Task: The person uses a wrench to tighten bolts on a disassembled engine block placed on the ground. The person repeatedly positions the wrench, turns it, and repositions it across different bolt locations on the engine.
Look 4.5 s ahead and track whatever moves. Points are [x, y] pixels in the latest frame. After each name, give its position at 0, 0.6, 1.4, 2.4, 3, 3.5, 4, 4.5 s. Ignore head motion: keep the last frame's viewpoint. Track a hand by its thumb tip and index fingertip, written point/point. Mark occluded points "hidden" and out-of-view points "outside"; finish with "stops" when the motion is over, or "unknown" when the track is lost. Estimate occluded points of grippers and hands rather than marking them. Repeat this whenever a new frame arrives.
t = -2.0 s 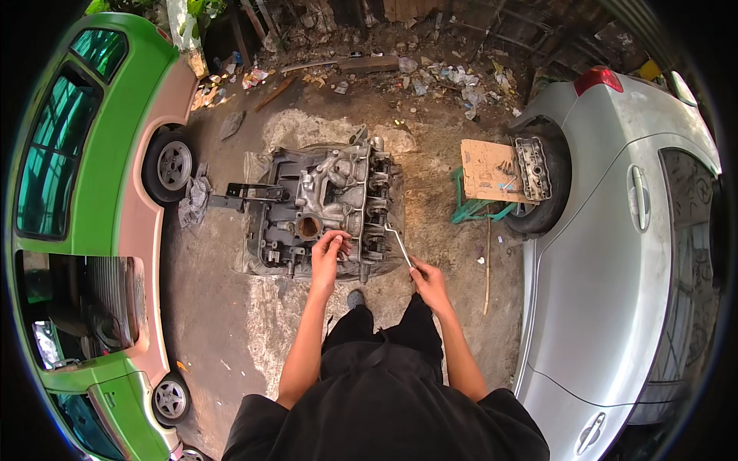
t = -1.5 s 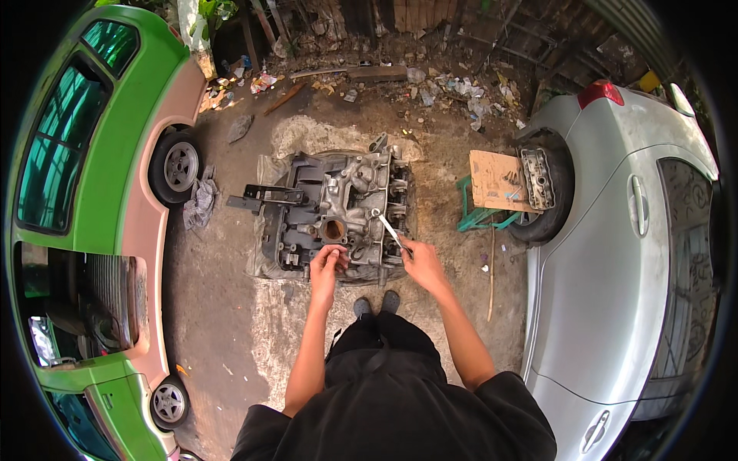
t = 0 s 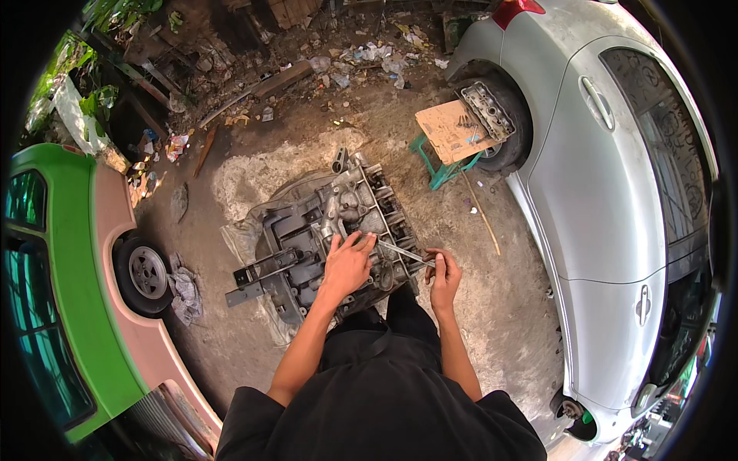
silver offset ring wrench: [404, 252] [405, 244] [407, 245] [366, 206] [403, 200] [395, 211] stops
left hand: [366, 260]/[372, 237] [369, 262]/[373, 241] [367, 266]/[369, 246] [364, 264]/[364, 245] [364, 254]/[362, 228] stops
right hand: [439, 253]/[426, 254] [466, 229]/[448, 252] [459, 225]/[447, 250] [345, 153]/[350, 170] [450, 157]/[444, 182] [442, 192]/[431, 215] [437, 201]/[427, 223] [434, 187]/[425, 211]

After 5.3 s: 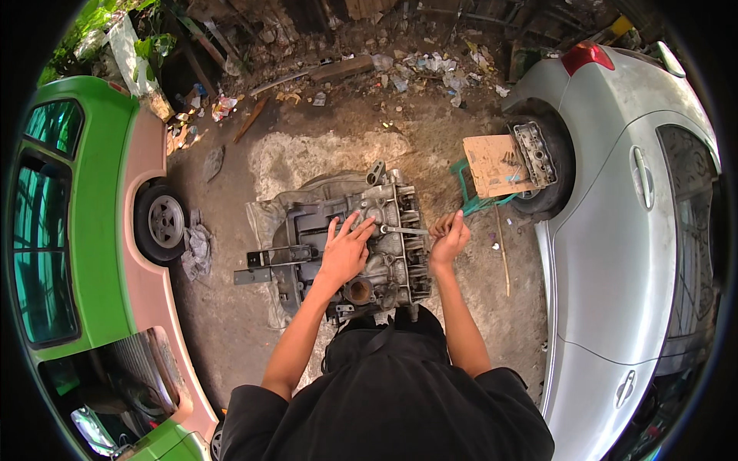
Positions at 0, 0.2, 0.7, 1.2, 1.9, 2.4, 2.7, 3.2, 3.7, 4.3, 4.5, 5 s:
silver offset ring wrench: [413, 232] [412, 231] [413, 232] [413, 231] [413, 230] [389, 201] [370, 204] [387, 178] [414, 205] [411, 207] [411, 206] [410, 217]
left hand: [364, 247]/[373, 227] [360, 243]/[371, 222] [356, 240]/[351, 220] [355, 237]/[349, 218] [356, 239]/[351, 219] [352, 241]/[348, 222] [354, 237]/[350, 218] [354, 238]/[348, 219] [364, 229]/[355, 208] [379, 224]/[375, 200] [379, 224]/[376, 199] [380, 227]/[381, 202]
right hand: [462, 212]/[448, 233] [462, 211]/[448, 232] [467, 210]/[451, 231] [460, 206]/[448, 228] [466, 201]/[458, 219] [391, 137]/[392, 152] [343, 154]/[344, 169] [419, 132]/[414, 152] [458, 194]/[449, 212] [452, 201]/[440, 214] [451, 201]/[435, 214] [444, 223]/[429, 233]

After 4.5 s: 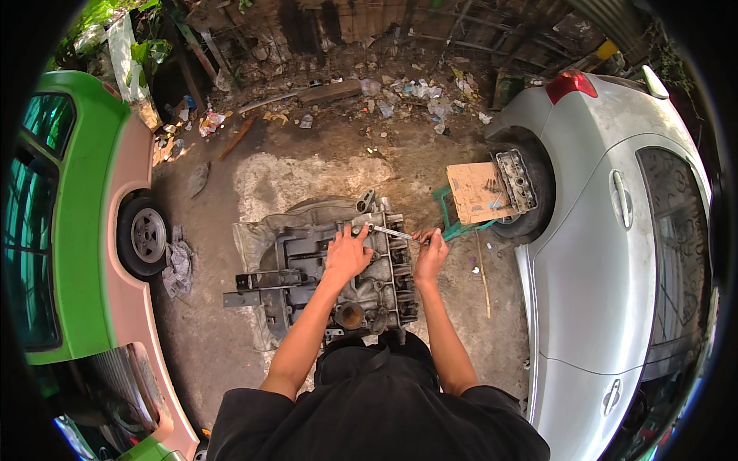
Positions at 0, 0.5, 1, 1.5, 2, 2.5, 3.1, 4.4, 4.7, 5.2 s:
silver offset ring wrench: [400, 234] [399, 244] [398, 240] [400, 244] [403, 242] [374, 201] [391, 210] [392, 319] [391, 330] [402, 335]
left hand: [367, 250]/[365, 226] [368, 253]/[370, 229] [367, 253]/[368, 230] [365, 256]/[366, 233] [362, 258]/[367, 225] [363, 262]/[367, 225] [358, 243]/[359, 231] [372, 291]/[372, 289] [370, 299]/[374, 293] [370, 315]/[378, 307]
right hand: [439, 229]/[424, 241] [432, 250]/[417, 260] [442, 240]/[426, 251] [456, 237]/[438, 246] [459, 229]/[446, 239] [369, 146]/[366, 158] [428, 152]/[419, 163] [402, 342]/[406, 338] [395, 347]/[394, 339] [411, 355]/[412, 345]

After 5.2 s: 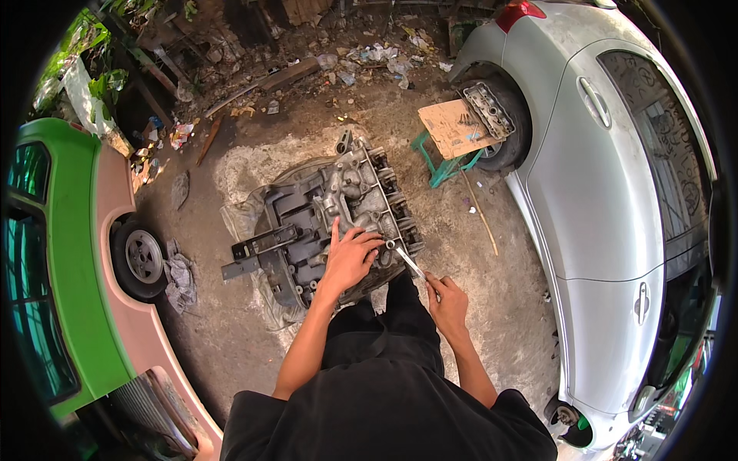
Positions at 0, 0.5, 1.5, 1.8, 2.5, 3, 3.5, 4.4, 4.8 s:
silver offset ring wrench: [413, 266] [405, 265] [396, 273] [403, 275] [401, 271] [413, 248] [377, 218] [417, 271] [391, 297]
left hand: [374, 253]/[381, 243] [375, 257]/[379, 245] [368, 262]/[377, 250] [370, 261]/[376, 251] [371, 261]/[377, 251] [373, 261]/[376, 252] [374, 258]/[375, 249] [348, 267]/[346, 263] [353, 271]/[355, 269]
right hand: [428, 285]/[426, 274] [417, 285]/[415, 273] [404, 304]/[404, 280] [414, 291]/[414, 283] [410, 290]/[404, 273] [433, 246]/[422, 243] [365, 183]/[370, 192] [436, 282]/[427, 280] [407, 320]/[398, 320]

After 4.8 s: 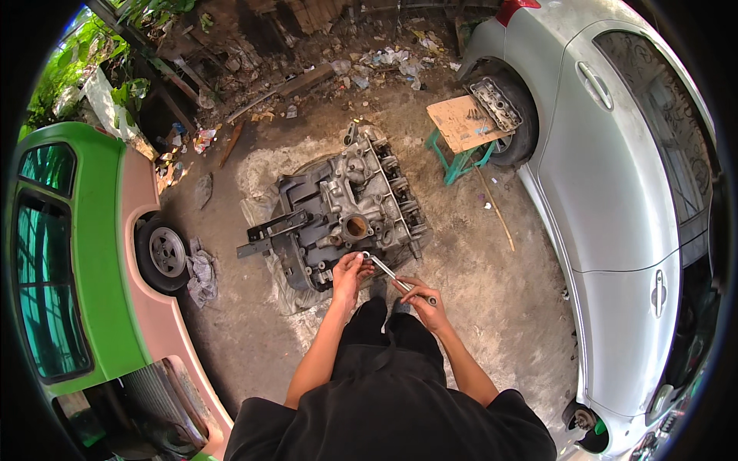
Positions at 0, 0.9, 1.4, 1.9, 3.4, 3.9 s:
silver offset ring wrench: [395, 278] [379, 267] [375, 268] [363, 269] [366, 270] [456, 279]
left hand: [360, 254]/[363, 253] [347, 239]/[353, 242] [358, 246]/[375, 227] [357, 246]/[377, 232] [364, 243]/[373, 232] [366, 241]/[373, 231]
right hand: [409, 299]/[401, 299] [372, 288]/[382, 277] [367, 282]/[376, 274] [356, 274]/[351, 274] [369, 269]/[360, 291] [466, 283]/[466, 303]

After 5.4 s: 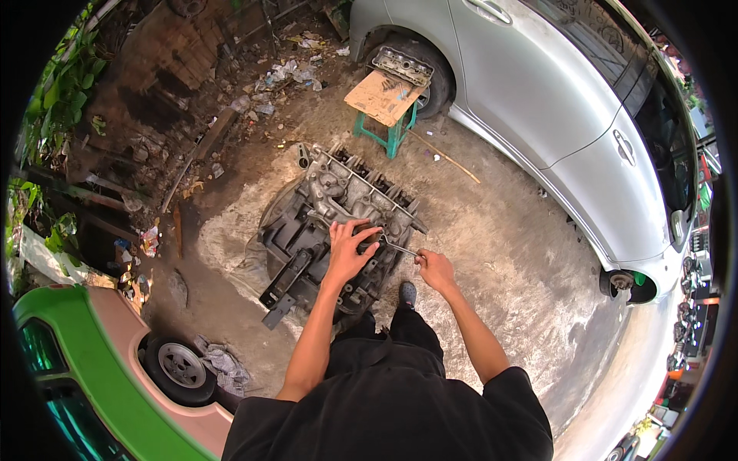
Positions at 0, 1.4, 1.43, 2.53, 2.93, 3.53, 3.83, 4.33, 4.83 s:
silver offset ring wrench: [407, 251] [368, 207] [367, 207] [367, 209] [371, 208] [373, 204] [370, 206] [374, 203] [344, 182]
left hand: [379, 245]/[380, 231] [373, 240]/[376, 234] [372, 240]/[376, 235] [345, 227]/[312, 204] [345, 226]/[316, 203] [339, 220]/[319, 204] [336, 211]/[323, 197] [336, 215]/[325, 195] [334, 220]/[323, 198]
right hand: [416, 260]/[416, 261] [379, 208]/[375, 201] [379, 211]/[374, 204] [383, 218]/[368, 208] [387, 210]/[380, 203] [403, 182]/[392, 188] [416, 174]/[408, 191] [415, 167]/[411, 186] [333, 123]/[335, 137]

